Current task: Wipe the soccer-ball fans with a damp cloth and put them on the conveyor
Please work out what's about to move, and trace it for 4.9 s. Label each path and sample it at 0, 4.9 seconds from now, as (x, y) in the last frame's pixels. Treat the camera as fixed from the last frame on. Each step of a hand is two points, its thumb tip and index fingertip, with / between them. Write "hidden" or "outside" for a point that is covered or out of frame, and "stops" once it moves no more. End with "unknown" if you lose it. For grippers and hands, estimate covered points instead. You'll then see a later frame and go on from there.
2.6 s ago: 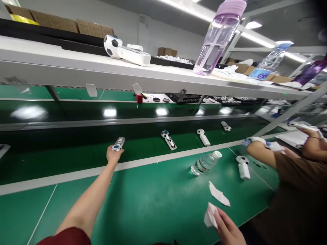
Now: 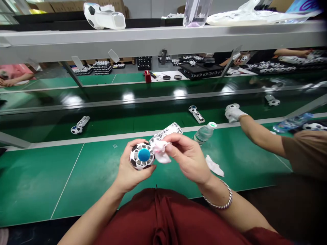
white soccer-ball fan: (152, 148) (172, 105)
left hand: (154, 165)/(145, 144) (138, 148)/(128, 145)
right hand: (165, 147)/(160, 143) (221, 122)/(217, 125)

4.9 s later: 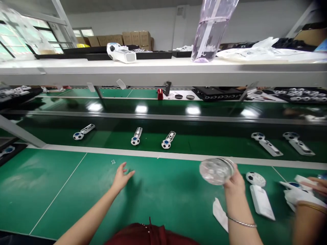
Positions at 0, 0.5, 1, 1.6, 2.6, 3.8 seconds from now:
small crumpled white cloth: hidden (230, 165) (218, 159) (216, 151) (152, 173) (180, 170)
clear water bottle with white and green cap: (217, 170) (210, 169) (207, 166) (206, 163) stops
white soccer-ball fan: (136, 136) (142, 134) (139, 132) (137, 184) (134, 219) (139, 179)
left hand: (134, 170)/(126, 163) (147, 143)/(135, 139) (141, 133)/(134, 128) (138, 149)/(152, 156) (139, 168)/(151, 174) (141, 152)/(152, 157)
right hand: (235, 159)/(229, 161) (219, 165)/(231, 161) (215, 164)/(219, 157) (219, 158)/(217, 153) (152, 175)/(151, 171) (183, 162)/(181, 162)

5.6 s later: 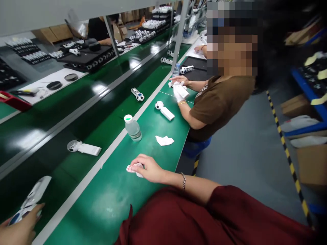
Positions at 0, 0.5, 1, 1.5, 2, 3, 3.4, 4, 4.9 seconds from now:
small crumpled white cloth: (135, 169) (155, 183) (168, 182) (162, 178) (138, 185) (133, 196) (116, 211) (117, 202) (154, 170)
white soccer-ball fan: hidden hidden outside outside outside outside outside outside (102, 204)
right hand: (132, 169)/(130, 169) (154, 182)/(150, 181) (166, 180)/(162, 180) (163, 177)/(156, 173) (141, 189)/(136, 185) (134, 196)/(130, 194) (120, 207)/(115, 204) (115, 204)/(114, 198) (152, 167)/(150, 169)

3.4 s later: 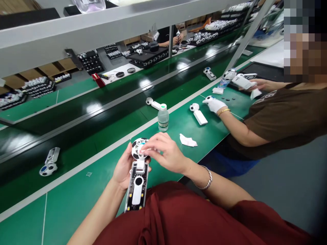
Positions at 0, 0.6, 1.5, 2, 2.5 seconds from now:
small crumpled white cloth: (143, 151) (144, 148) (170, 155) (179, 157) (181, 150)
white soccer-ball fan: (138, 174) (139, 174) (130, 153) (132, 121) (144, 121)
left hand: (133, 145)/(146, 148) (134, 145)/(145, 149) (128, 148)/(132, 147) (132, 121)/(128, 122) (153, 151)/(145, 145)
right hand: (146, 150)/(143, 148) (144, 147)/(142, 146) (170, 152)/(168, 153) (182, 158)/(179, 157) (182, 150)/(181, 151)

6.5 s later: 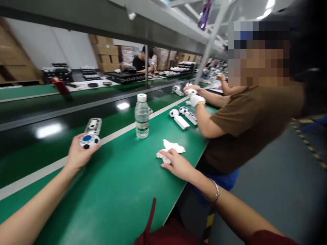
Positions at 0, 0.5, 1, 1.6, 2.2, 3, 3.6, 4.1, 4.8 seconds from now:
small crumpled white cloth: (163, 157) (112, 153) (104, 159) (113, 156) (101, 162) (113, 158) (119, 152) (102, 170) (104, 166)
white soccer-ball fan: (91, 134) (88, 160) (93, 155) (96, 156) (95, 155) (117, 123) (129, 107) stops
white soccer-ball fan: hidden outside outside outside outside outside (82, 132) (103, 158) (102, 159)
left hand: (102, 144)/(88, 135) (108, 175)/(101, 159) (109, 174)/(105, 159) stops
right hand: (164, 164)/(161, 152) (111, 156)/(112, 155) (103, 164)/(106, 163) (119, 154)/(112, 159) (105, 165)/(99, 166) (115, 157)/(115, 158) (123, 149)/(117, 151) (108, 169)/(102, 170) (109, 165)/(104, 167)

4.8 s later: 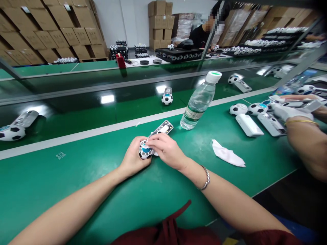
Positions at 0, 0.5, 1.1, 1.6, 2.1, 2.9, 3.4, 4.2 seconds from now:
small crumpled white cloth: (148, 144) (151, 142) (150, 141) (147, 143) (158, 135) (158, 142) (159, 140) (143, 148)
white soccer-ball fan: (154, 140) (156, 141) (156, 142) (157, 141) (155, 142) (134, 99) stops
white soccer-ball fan: (18, 127) (18, 127) (18, 127) (18, 127) (18, 127) (74, 113) (83, 113) (136, 151)
left hand: (149, 155)/(148, 141) (149, 156)/(148, 140) (149, 155)/(148, 140) (149, 156)/(148, 141) (150, 156)/(148, 140) (105, 110)/(82, 99) (93, 120)/(80, 114) (136, 164)/(133, 141)
right hand: (152, 146)/(147, 145) (154, 142)/(151, 137) (154, 139)/(154, 137) (150, 147)/(147, 146) (161, 133)/(161, 130) (158, 141)/(155, 143) (160, 139)/(156, 135) (147, 150)/(142, 146)

